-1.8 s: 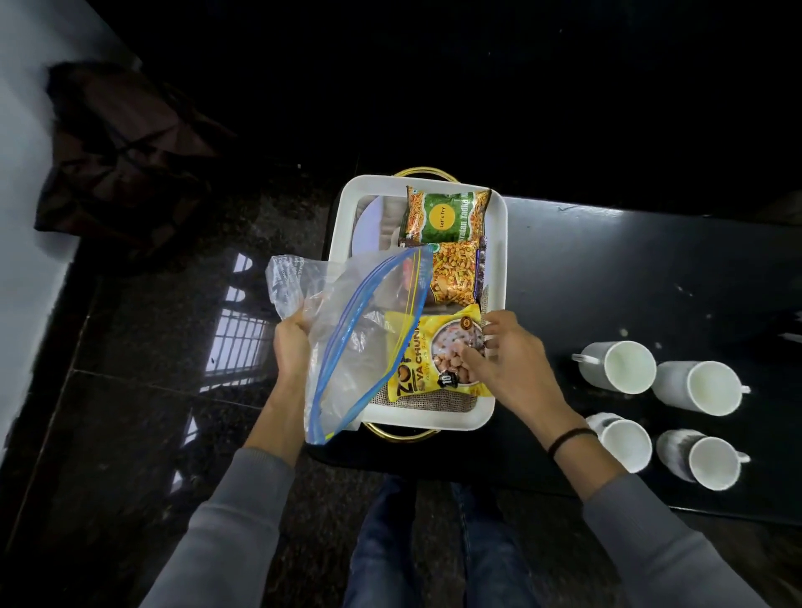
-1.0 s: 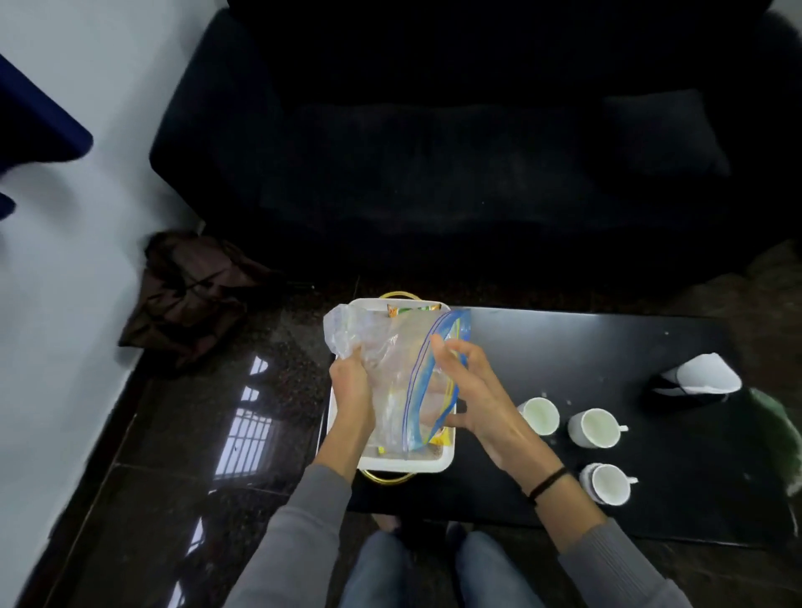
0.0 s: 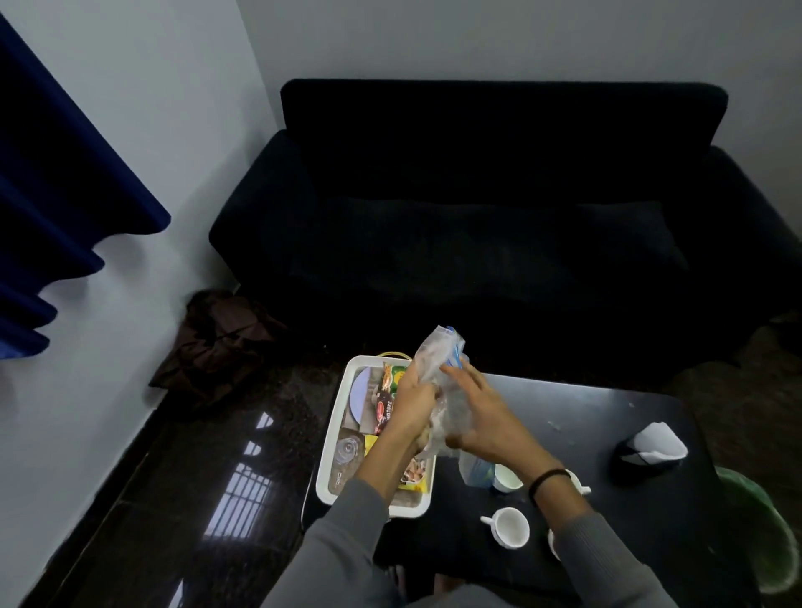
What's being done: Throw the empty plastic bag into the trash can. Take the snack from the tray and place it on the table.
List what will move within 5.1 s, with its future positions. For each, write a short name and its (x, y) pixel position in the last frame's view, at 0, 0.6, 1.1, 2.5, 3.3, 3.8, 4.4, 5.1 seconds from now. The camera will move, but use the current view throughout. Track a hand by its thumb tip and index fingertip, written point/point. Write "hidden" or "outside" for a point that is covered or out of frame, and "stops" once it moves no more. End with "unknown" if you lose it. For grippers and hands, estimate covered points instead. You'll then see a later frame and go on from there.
clear plastic zip bag with blue seal: (445, 395) (469, 410) (553, 417) (768, 549) (757, 536) (747, 526) (747, 526) hidden
left hand: (437, 392)/(438, 350) (460, 358)/(473, 385) (585, 405)/(568, 396) (798, 522)/(790, 522) (777, 513)/(779, 517) (781, 509)/(791, 515) (653, 462)/(667, 466) (391, 457)/(395, 456)
right hand: (445, 439)/(440, 367) (468, 399)/(469, 377) (569, 394)/(557, 393) (795, 529)/outside (768, 521)/(774, 521) (778, 521)/(782, 521) (676, 473)/(677, 473) (412, 445)/(412, 443)

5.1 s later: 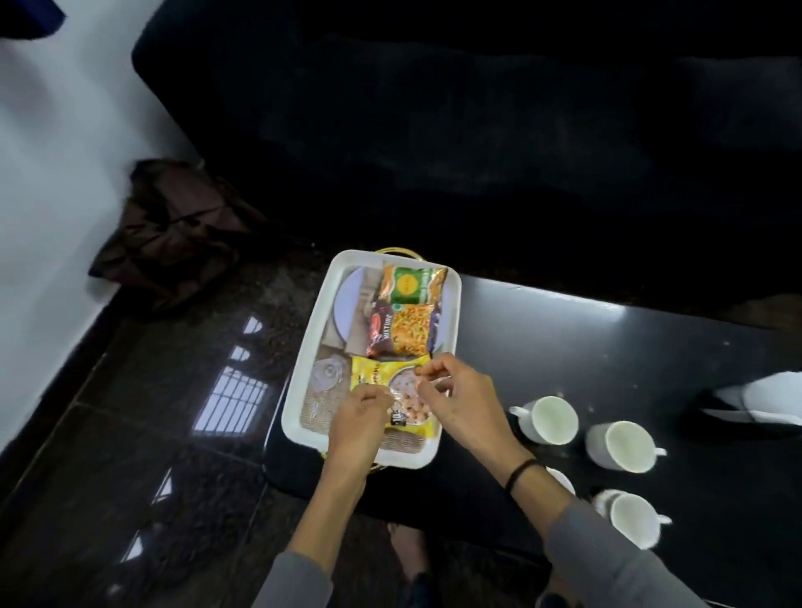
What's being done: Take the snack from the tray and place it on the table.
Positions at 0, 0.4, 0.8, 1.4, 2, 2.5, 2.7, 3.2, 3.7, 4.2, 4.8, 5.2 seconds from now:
yellow Zoff soya chunks packet: (395, 395) (390, 394) (389, 393) (439, 360) (503, 340) (514, 322) stops
brown Mixture snack packet: (403, 330) (403, 330) (403, 330) (403, 330) (403, 330) (403, 330) (403, 330) (403, 330) (401, 331) (404, 349) (454, 334) (505, 318)
left hand: (388, 394)/(394, 393) (389, 404)/(350, 390) (390, 400)/(377, 391) (445, 347)/(435, 318) (491, 332)/(472, 323) (491, 326)/(481, 298) (488, 336)/(492, 314) (475, 335)/(471, 330) (394, 338)/(377, 344) (411, 341)/(399, 345) (455, 326)/(443, 321) (498, 307)/(498, 314)
right hand: (421, 381)/(420, 377) (397, 421)/(386, 397) (400, 408)/(394, 389) (447, 362)/(450, 339) (508, 330)/(505, 334) (525, 328)/(540, 316) (511, 342)/(505, 318) (486, 348)/(490, 311) (412, 353)/(403, 324) (418, 351)/(416, 342) (463, 322)/(462, 331) (516, 304)/(510, 311)

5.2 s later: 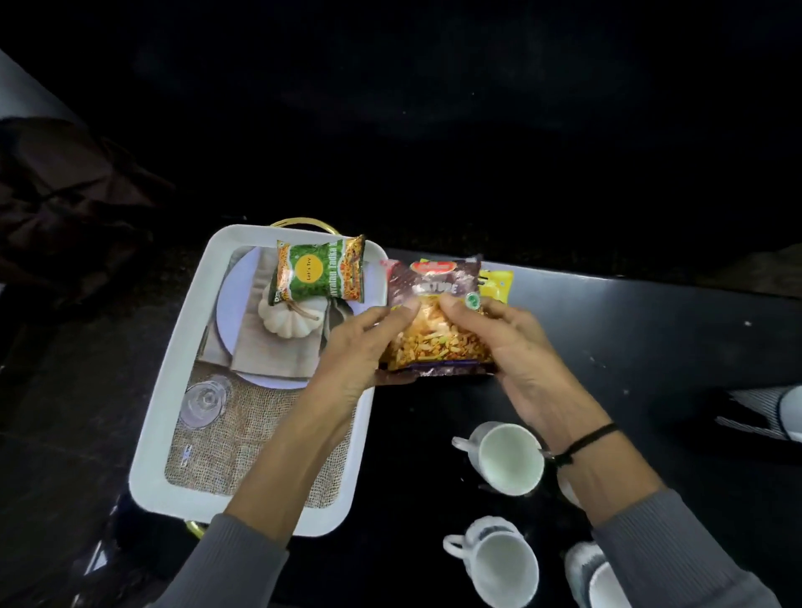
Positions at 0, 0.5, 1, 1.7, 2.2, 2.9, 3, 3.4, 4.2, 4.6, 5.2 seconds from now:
brown Mixture snack packet: (435, 317) (555, 323) (554, 335) (558, 334) (557, 336) (557, 336) (557, 336) (557, 336) (557, 336) (557, 336) (570, 334)
green snack packet with yellow circle: (318, 270) (318, 270) (318, 270) (318, 270) (318, 270) (298, 297) (293, 309) (306, 311) (626, 338) (644, 344) (655, 339)
left hand: (416, 305)/(421, 313) (512, 321)/(507, 314) (491, 336)/(494, 290) (485, 345)/(490, 300) (341, 325)/(333, 283) (282, 300)/(279, 299) (283, 297)/(279, 295) (304, 319)/(290, 294) (581, 336)/(576, 324) (501, 335)/(495, 301) (586, 375)/(604, 326)
right hand: (444, 299)/(441, 306) (568, 309)/(563, 314) (554, 337)/(554, 301) (516, 328)/(523, 293) (333, 315)/(335, 289) (295, 299)/(307, 280) (289, 308)/(305, 289) (305, 339)/(329, 288) (623, 328)/(623, 328) (659, 324)/(652, 341) (624, 352)/(634, 330)

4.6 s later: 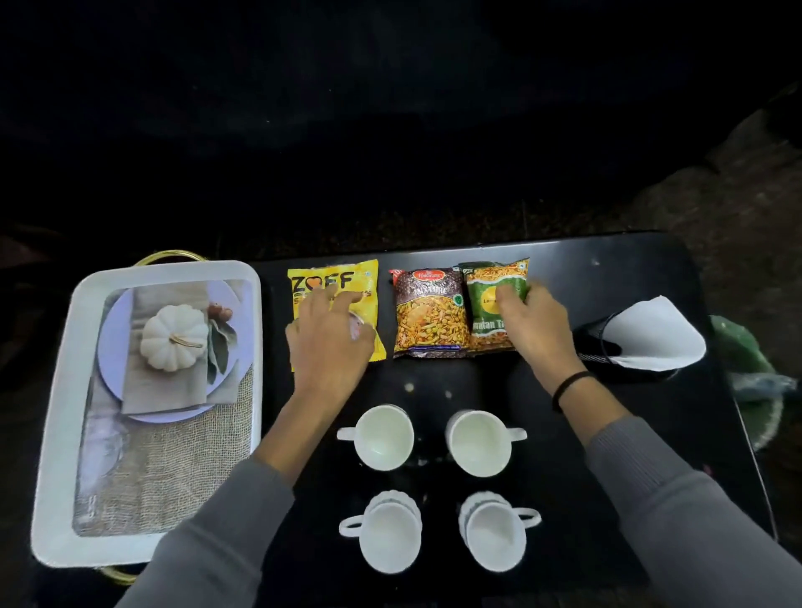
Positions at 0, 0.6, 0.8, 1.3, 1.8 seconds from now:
left hand: (365, 325)/(358, 294) (454, 344)/(463, 295) (442, 344)/(447, 297) (391, 314)/(379, 272) (389, 329)/(373, 287)
right hand: (503, 285)/(509, 299) (486, 315)/(494, 293) (482, 321)/(488, 293) (442, 319)/(443, 288) (426, 330)/(421, 292)

